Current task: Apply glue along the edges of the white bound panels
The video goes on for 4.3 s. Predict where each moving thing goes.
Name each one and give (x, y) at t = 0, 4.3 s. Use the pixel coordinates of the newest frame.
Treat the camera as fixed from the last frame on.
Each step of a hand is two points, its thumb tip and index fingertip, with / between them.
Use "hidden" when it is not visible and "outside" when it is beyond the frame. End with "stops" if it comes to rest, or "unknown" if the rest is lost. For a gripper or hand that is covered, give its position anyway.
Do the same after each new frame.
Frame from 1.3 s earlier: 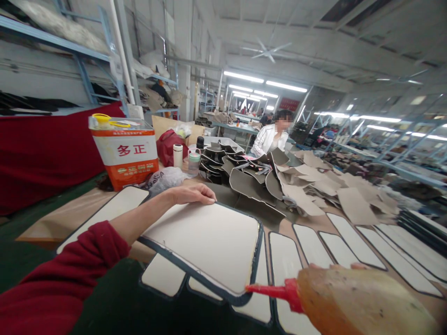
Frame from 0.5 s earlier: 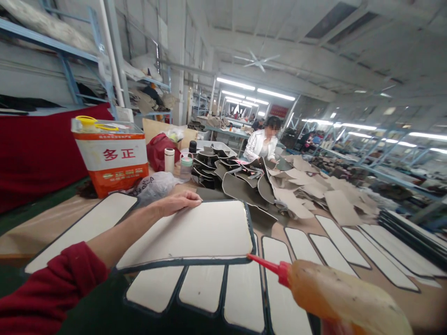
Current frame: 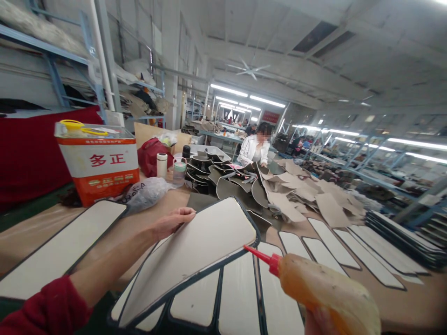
white panel with dark binding: (194, 249) (207, 219)
left hand: (201, 216)/(193, 221) (198, 202)/(190, 205)

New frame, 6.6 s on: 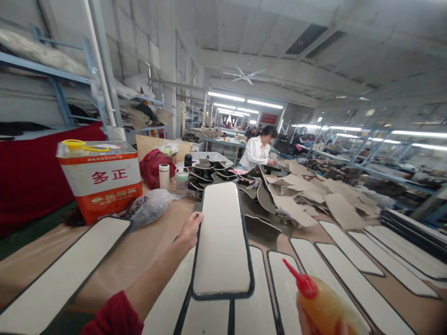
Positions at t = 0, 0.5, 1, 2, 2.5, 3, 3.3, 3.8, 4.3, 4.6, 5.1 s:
white panel with dark binding: (222, 236) (228, 264) (225, 263) (217, 248) (211, 220) (229, 228) (237, 227) (237, 227) (202, 259) (186, 281) (181, 291)
glue squeeze bottle with red nozzle: hidden (336, 254) (323, 284) (306, 313) (274, 279) (250, 253) (261, 256) (255, 285) (321, 297) (333, 266) (333, 277)
left hand: (210, 213)/(203, 218) (226, 222)/(217, 225) (224, 222)/(212, 226) (213, 220)/(203, 223) (196, 210)/(191, 213) (216, 231)/(216, 236) (211, 260)/(215, 253) (229, 237)/(234, 205) (212, 246)/(223, 230) (196, 259)/(215, 246) (193, 264)/(213, 252)

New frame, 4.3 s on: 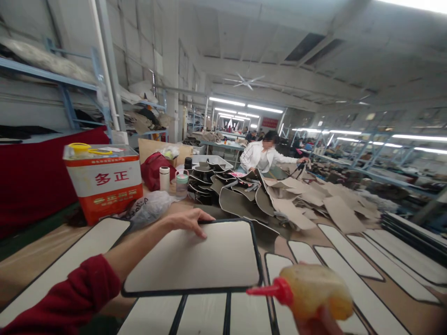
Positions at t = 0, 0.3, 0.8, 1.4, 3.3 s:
white panel with dark binding: (197, 257) (180, 275) (176, 284) (179, 284) (181, 264)
glue squeeze bottle with red nozzle: (309, 292) (320, 262) (320, 272) (331, 289) (334, 309)
left hand: (207, 244)/(219, 230) (190, 255)/(210, 244) (187, 259)/(207, 249) (188, 259)/(207, 252) (188, 244)/(205, 238)
right hand: (323, 286)/(319, 265) (322, 265)/(326, 236) (318, 278)/(321, 244) (322, 298)/(324, 265) (327, 325)/(345, 289)

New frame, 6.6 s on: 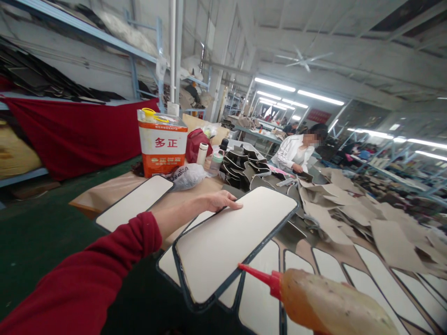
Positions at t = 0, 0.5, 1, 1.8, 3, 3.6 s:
white panel with dark binding: (232, 238) (235, 233) (237, 224) (240, 236) (238, 257) (235, 274)
glue squeeze bottle with red nozzle: hidden hidden (331, 289) (306, 260) (309, 274) (309, 296)
left hand: (244, 210)/(242, 210) (247, 207)/(243, 206) (246, 203)/(240, 199) (245, 215)/(253, 212) (244, 230)/(252, 223) (237, 246)/(243, 230)

